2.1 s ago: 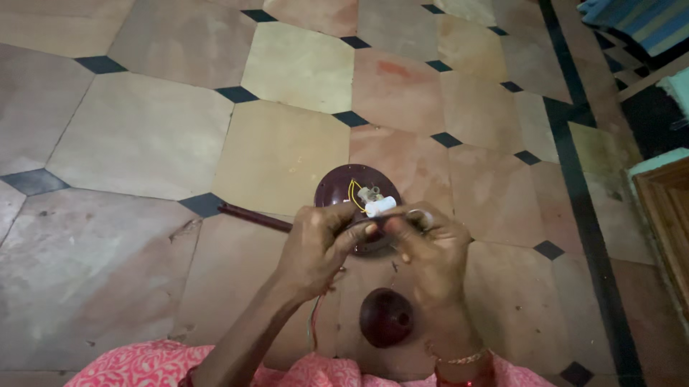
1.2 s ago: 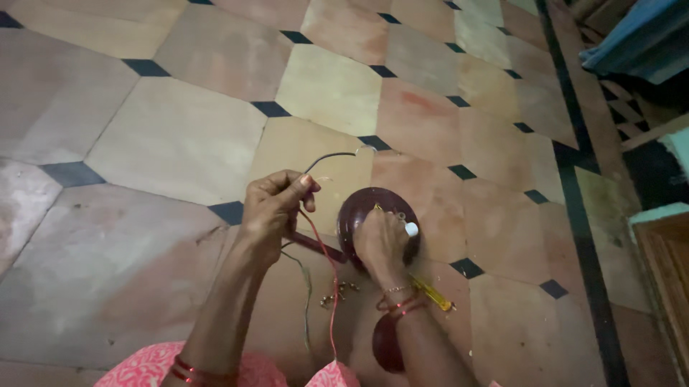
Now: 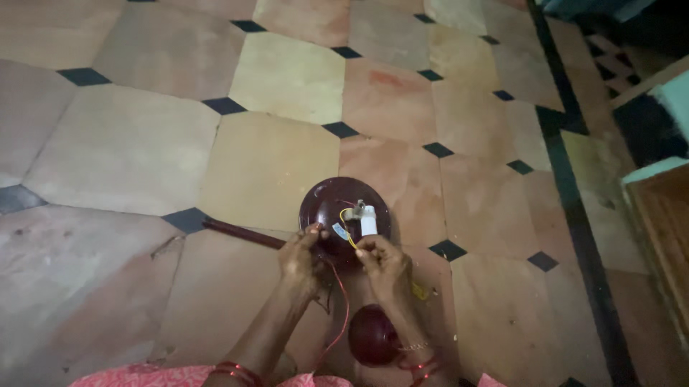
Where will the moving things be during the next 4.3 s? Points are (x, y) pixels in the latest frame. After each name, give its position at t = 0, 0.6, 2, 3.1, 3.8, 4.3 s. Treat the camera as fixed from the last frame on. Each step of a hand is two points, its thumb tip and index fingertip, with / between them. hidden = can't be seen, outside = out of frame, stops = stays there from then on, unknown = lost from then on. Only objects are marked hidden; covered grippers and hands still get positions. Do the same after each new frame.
cable with red, black and green wires: (339, 285) (341, 282) (351, 279) (328, 294) stops
left hand: (314, 230)/(318, 226) (338, 236)/(343, 234) (351, 241)/(351, 244) (353, 243)/(350, 243) (349, 242)/(349, 248) (342, 236)/(349, 240)
right hand: (359, 251)/(359, 247) (362, 247)/(361, 244) (355, 235)/(352, 227) (359, 238)/(351, 230) (356, 236)/(352, 231) (351, 242)/(351, 220)

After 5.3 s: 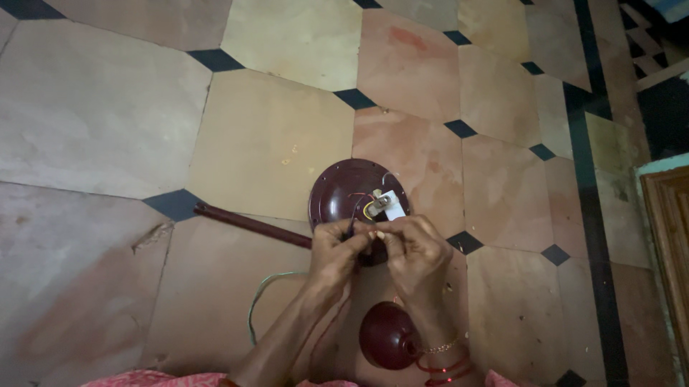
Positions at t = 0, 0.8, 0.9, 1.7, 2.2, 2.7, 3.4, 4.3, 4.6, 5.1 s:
white capacitor with yellow leads: (394, 206) (393, 209) (393, 209) (392, 208) (395, 211) (387, 277) (367, 277) (370, 277) stops
cable with red, black and green wires: (344, 301) (334, 296) (334, 298) (323, 299) (266, 279) (269, 272) (267, 273) (270, 272) (337, 304) (263, 277)
left hand: (370, 234)/(373, 237) (363, 228)/(358, 230) (363, 228)/(358, 228) (360, 234)/(357, 239) (366, 231)/(361, 232) (368, 231)/(366, 224) (368, 231)/(369, 227) (367, 236)/(363, 230) (367, 233)/(365, 237) (366, 233)/(359, 242)
right hand: (385, 226)/(383, 223) (376, 231)/(379, 229) (376, 234)/(379, 230) (372, 247)/(372, 245) (392, 236)/(387, 231) (371, 250)/(368, 239) (378, 241)/(373, 238) (388, 228)/(394, 228) (387, 227)/(392, 226) (376, 229)/(382, 228)

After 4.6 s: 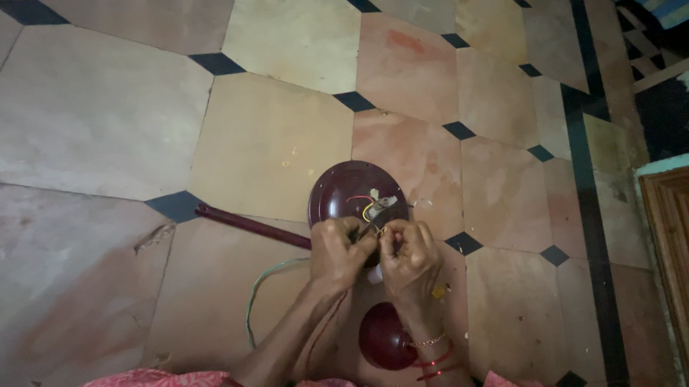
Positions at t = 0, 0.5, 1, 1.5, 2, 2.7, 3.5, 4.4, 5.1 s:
white capacitor with yellow leads: (375, 275) (374, 274) (358, 277) (357, 277) (365, 277) (377, 272) (373, 274) (365, 274) hidden
cable with red, black and green wires: (339, 302) (266, 275) (338, 295) (338, 297) (327, 301) (269, 265) (326, 317) (315, 325) (270, 265)
left hand: (369, 233)/(367, 237) (368, 232)/(361, 241) (364, 229)/(361, 239) (367, 232)/(363, 243) (367, 237)/(361, 232) (368, 252)/(371, 237) (370, 238)/(369, 235) (370, 238)/(369, 233) (377, 247)/(374, 241)
right hand: (389, 226)/(393, 225) (377, 228)/(384, 227) (378, 239)/(374, 229) (375, 240)/(370, 238) (379, 244)/(374, 243) (388, 244)/(381, 236) (385, 235)/(386, 229) (385, 233)/(382, 235) (382, 236)/(380, 234)

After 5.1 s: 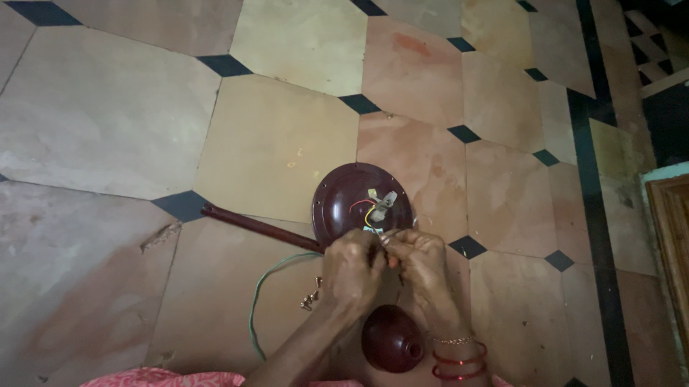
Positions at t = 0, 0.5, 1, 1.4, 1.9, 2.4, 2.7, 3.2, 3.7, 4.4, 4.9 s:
white capacitor with yellow leads: hidden hidden (376, 279) (375, 283) (378, 279) (407, 264) (405, 264) (402, 263) (390, 269) stops
cable with red, black and green wires: (274, 269) (274, 269) (370, 270) (364, 270) (370, 268) (384, 265) (374, 262) (380, 263) (363, 278) (351, 298) (359, 270)
left hand: (380, 252)/(378, 246) (384, 256)/(380, 254) (339, 208)/(337, 211) (357, 224)/(345, 218) (349, 218)/(340, 209) (352, 221)/(338, 219) (361, 229)/(352, 224) (367, 236)/(359, 232) (372, 255)/(365, 234) (366, 238)/(365, 243) (349, 222)/(352, 227)
right hand: (385, 241)/(384, 239) (391, 244)/(384, 243) (394, 238)/(393, 243) (384, 245)/(387, 244) (393, 243)/(399, 241) (412, 230)/(416, 227) (396, 231)/(399, 232) (389, 225)/(382, 223) (411, 218)/(403, 213) (392, 239)/(386, 236) (392, 232)/(390, 220)

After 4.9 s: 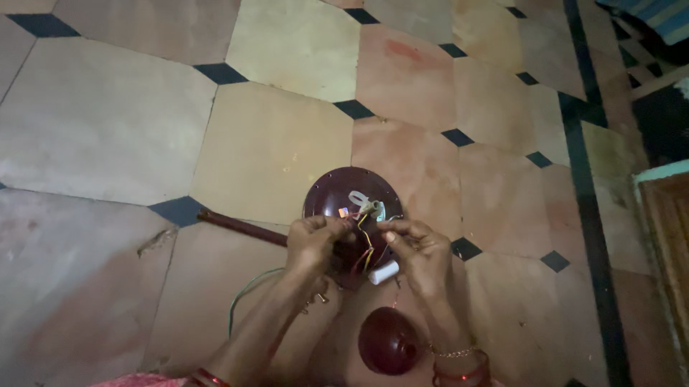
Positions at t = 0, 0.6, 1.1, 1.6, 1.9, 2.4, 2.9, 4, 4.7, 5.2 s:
cable with red, black and green wires: (354, 271) (356, 272) (347, 278) (263, 272) (265, 272) (261, 274) (345, 284) (354, 281) (355, 279) (347, 289)
left hand: (343, 224)/(347, 229) (348, 234)/(343, 238) (347, 224)/(341, 225) (361, 228)/(355, 226) (359, 224)/(354, 222) (355, 223)/(357, 224) (353, 225)/(350, 225) (351, 236)/(348, 243) (354, 234)/(354, 240) (350, 232)/(347, 229)
right hand: (386, 233)/(384, 221) (370, 238)/(372, 227) (365, 234)/(368, 224) (370, 226)/(363, 214) (373, 227)/(366, 212) (369, 227)/(361, 216) (368, 228)/(359, 212) (364, 243)/(351, 216) (364, 241)/(363, 239) (369, 238)/(367, 234)

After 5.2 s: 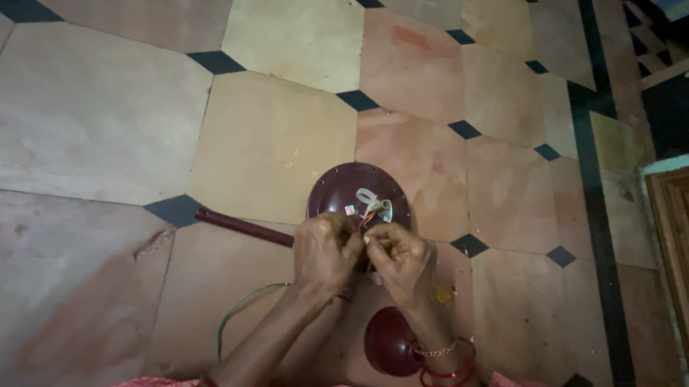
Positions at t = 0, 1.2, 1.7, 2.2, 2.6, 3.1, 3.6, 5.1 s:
cable with red, black and green wires: (350, 292) (344, 290) (358, 282) (359, 284) (355, 288) (354, 286) (356, 287) (364, 287)
right hand: (374, 239)/(371, 234) (357, 257)/(359, 249) (363, 245)/(360, 237) (376, 233)/(373, 230) (379, 229)/(385, 227) (369, 236)/(370, 229) (370, 241)/(366, 230) (374, 232)/(371, 225)

